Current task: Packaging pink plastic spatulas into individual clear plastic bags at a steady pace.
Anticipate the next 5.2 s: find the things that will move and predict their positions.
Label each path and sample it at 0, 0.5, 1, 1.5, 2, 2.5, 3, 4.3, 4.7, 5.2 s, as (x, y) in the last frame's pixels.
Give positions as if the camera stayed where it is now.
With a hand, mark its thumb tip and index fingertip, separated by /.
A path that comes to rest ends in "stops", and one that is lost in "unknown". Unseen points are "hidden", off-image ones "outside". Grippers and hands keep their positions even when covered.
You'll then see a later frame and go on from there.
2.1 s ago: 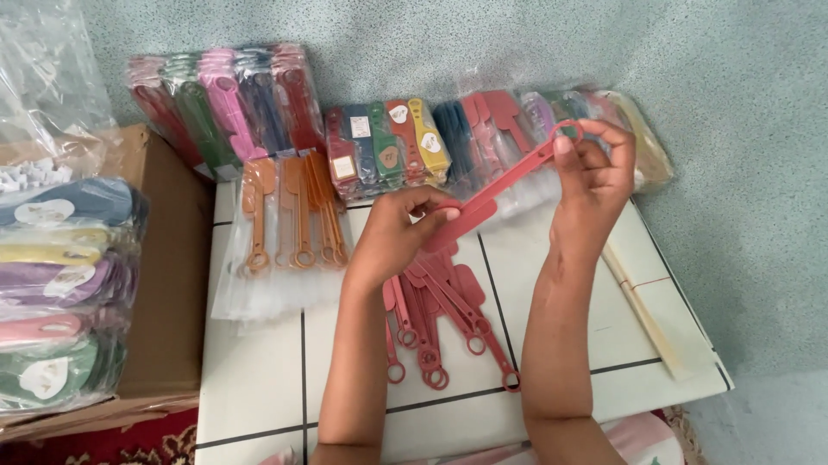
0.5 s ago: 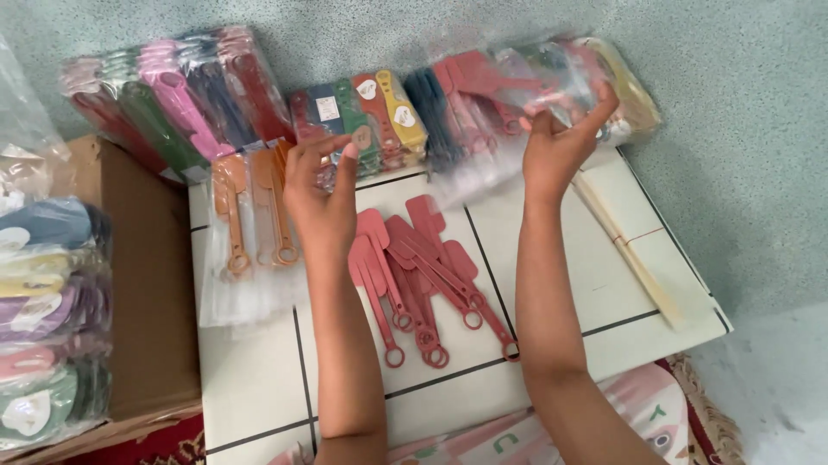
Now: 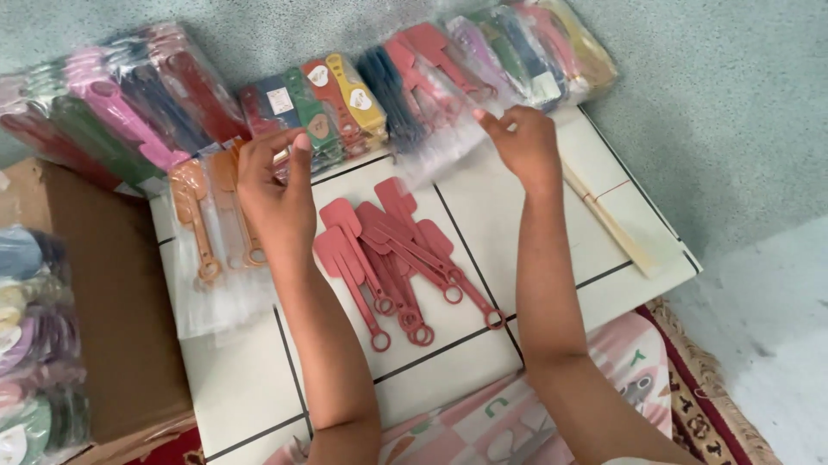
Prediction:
rubber-banded bundle of plastic bags: (596, 207) (596, 207) (605, 187) (518, 192) (433, 206) (519, 218) stops
bunch of pink plastic spatulas: (392, 258) (392, 258) (392, 258) (392, 258) (392, 258) (392, 258) (372, 238) (371, 253) (368, 246) (365, 246)
left hand: (304, 137)/(303, 132) (319, 143)/(316, 141) (378, 154)/(377, 146) (474, 211)/(474, 193) (414, 203)/(415, 196) (363, 229)/(347, 216) (345, 215)/(329, 188) (370, 233)/(355, 214) (381, 242)/(351, 211) (364, 217)/(346, 203)
right hand: (477, 113)/(498, 129) (589, 203)/(621, 173) (608, 188)/(631, 163) (528, 203)/(534, 168) (448, 250)/(444, 187) (467, 228)/(471, 202) (411, 227)/(407, 211) (423, 260)/(418, 211) (404, 206)/(417, 186) (396, 233)/(408, 197)

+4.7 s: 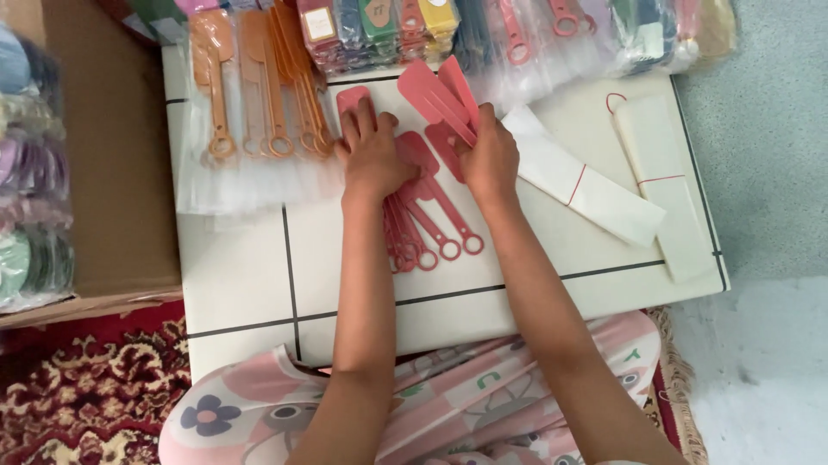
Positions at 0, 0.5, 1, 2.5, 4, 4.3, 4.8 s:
bunch of pink plastic spatulas: (420, 174) (416, 173) (408, 168) (393, 163) (406, 150) (405, 148) (409, 136)
left hand: (417, 174)/(394, 129) (404, 140)/(388, 119) (360, 135)/(363, 123) (338, 125)/(350, 112) (357, 132)/(353, 131) (405, 104)/(408, 106) (392, 157)/(369, 128)
right hand: (452, 140)/(474, 121) (437, 168)/(462, 131) (460, 134)/(485, 89) (400, 150)/(406, 124) (406, 147)/(415, 136) (404, 147)/(418, 96) (438, 128)/(445, 111)

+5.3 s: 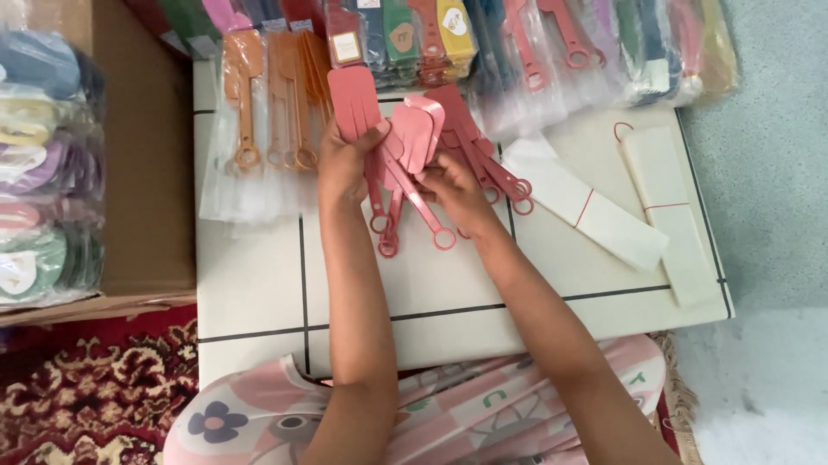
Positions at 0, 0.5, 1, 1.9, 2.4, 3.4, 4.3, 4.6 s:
rubber-banded bundle of plastic bags: (583, 204) (583, 204) (588, 211) (530, 185) (485, 190) (473, 188) stops
left hand: (390, 127)/(370, 110) (386, 137)/(368, 105) (428, 128)/(414, 104) (521, 170)/(521, 145) (496, 145)/(493, 138) (478, 140)/(469, 132) (456, 131)/(452, 132) (475, 133)/(467, 132)
right hand: (416, 174)/(415, 162) (455, 149)/(477, 132) (505, 175)/(523, 154) (521, 141)/(559, 118) (501, 137)/(526, 109) (512, 132)/(523, 125) (545, 125)/(518, 132) (503, 147)/(524, 129)

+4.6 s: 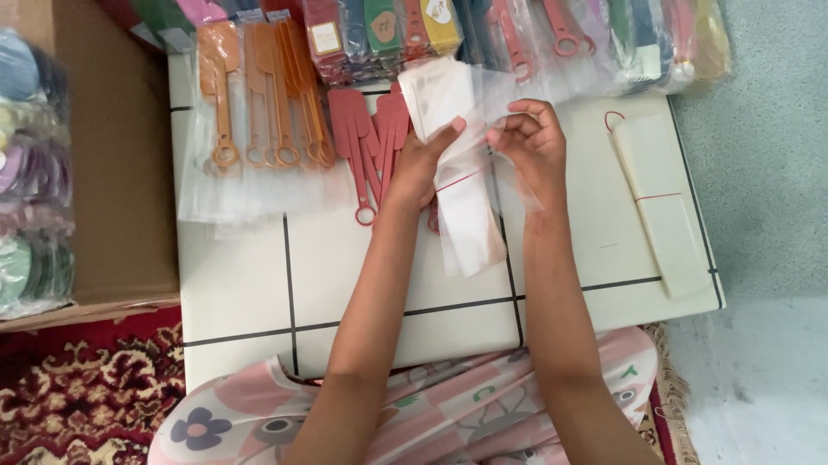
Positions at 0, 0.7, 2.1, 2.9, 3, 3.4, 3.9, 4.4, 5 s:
left hand: (462, 118)/(455, 118) (472, 123)/(457, 111) (462, 114)/(450, 112) (471, 126)/(463, 124) (457, 127)/(447, 128) (457, 128)/(449, 133) (459, 110)/(448, 126) (463, 131)/(454, 132) (476, 133)/(466, 128)
right hand: (491, 133)/(512, 114) (497, 130)/(501, 113) (509, 128)/(505, 122) (492, 131)/(495, 123) (501, 122)/(506, 118) (516, 119)/(513, 109) (511, 140)/(514, 133) (499, 123)/(505, 126) (498, 128)/(507, 126)

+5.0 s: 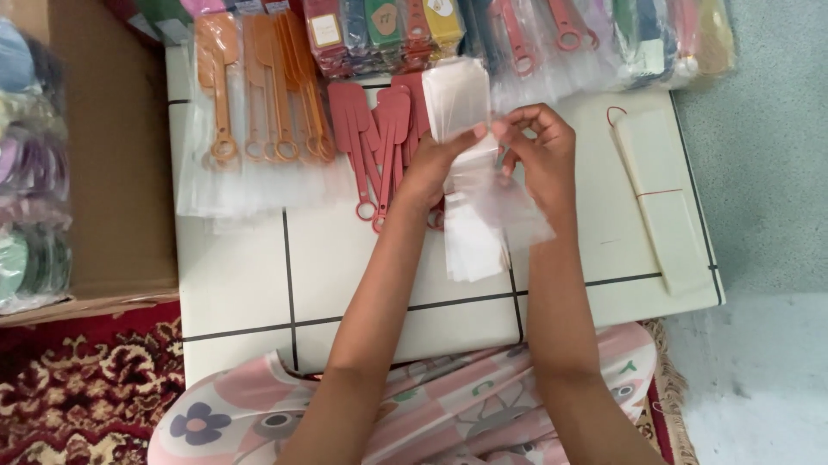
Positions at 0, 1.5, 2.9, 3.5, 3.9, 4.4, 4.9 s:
rubber-banded bundle of plastic bags: (467, 174) (465, 173) (466, 174) (472, 182) (482, 196) (472, 180) (517, 178)
thin stack of clear plastic bags: hidden (490, 150) (480, 140) (481, 144) (540, 104) (570, 152) (550, 219)
left hand: (477, 129)/(467, 124) (458, 114)/(449, 128) (453, 101)/(465, 111) (473, 130)/(483, 134) (494, 153)/(507, 161) (490, 126)/(499, 128) (500, 135)/(507, 132)
right hand: (499, 124)/(508, 122) (518, 130)/(522, 131) (591, 132)/(495, 118) (485, 133)/(487, 134) (571, 75)/(564, 82) (574, 133)/(584, 142) (549, 176)/(558, 193)

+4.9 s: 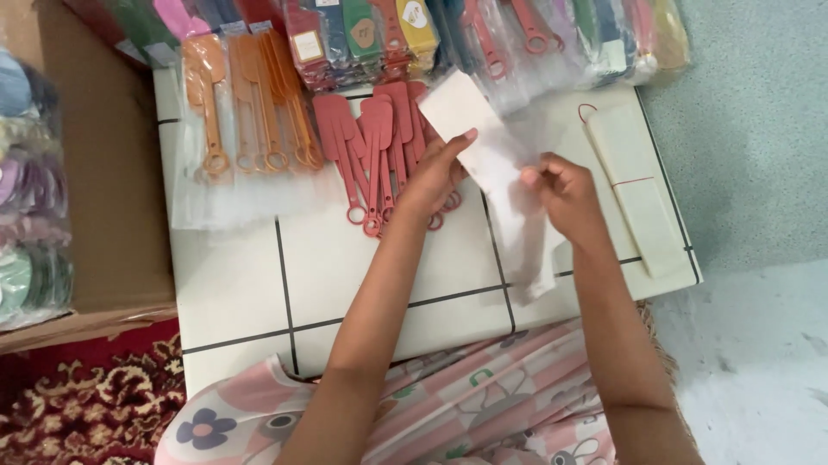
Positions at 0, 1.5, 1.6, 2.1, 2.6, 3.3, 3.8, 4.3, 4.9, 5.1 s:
rubber-banded bundle of plastic bags: (494, 174) (621, 185) stops
thin stack of clear plastic bags: (524, 207) (581, 217) (573, 209) stops
clear plastic bag: hidden (573, 188) (576, 196) (390, 165) (331, 165) (344, 182) (364, 176) (372, 170) (374, 176) (374, 180)
pink plastic spatula: hidden hidden hidden hidden hidden (415, 76) (485, 36) (478, 21) (468, 29) (470, 33)
left hand: (475, 135)/(482, 133) (466, 138)/(479, 118) (469, 138)/(478, 117) (384, 109)/(383, 102) (287, 105)/(291, 92) (313, 105)/(307, 103) (363, 114)/(353, 104) (378, 115)/(368, 106) (385, 114)/(376, 104) (384, 114)/(375, 103)
right hand: (524, 171)/(533, 185) (602, 157)/(598, 157) (603, 150)/(597, 151) (424, 157)/(413, 142) (343, 173)/(354, 139) (427, 107)/(408, 62) (478, 29)/(500, 5) (479, 17)/(480, 4) (463, 24)/(464, 12) (465, 25)/(466, 10)

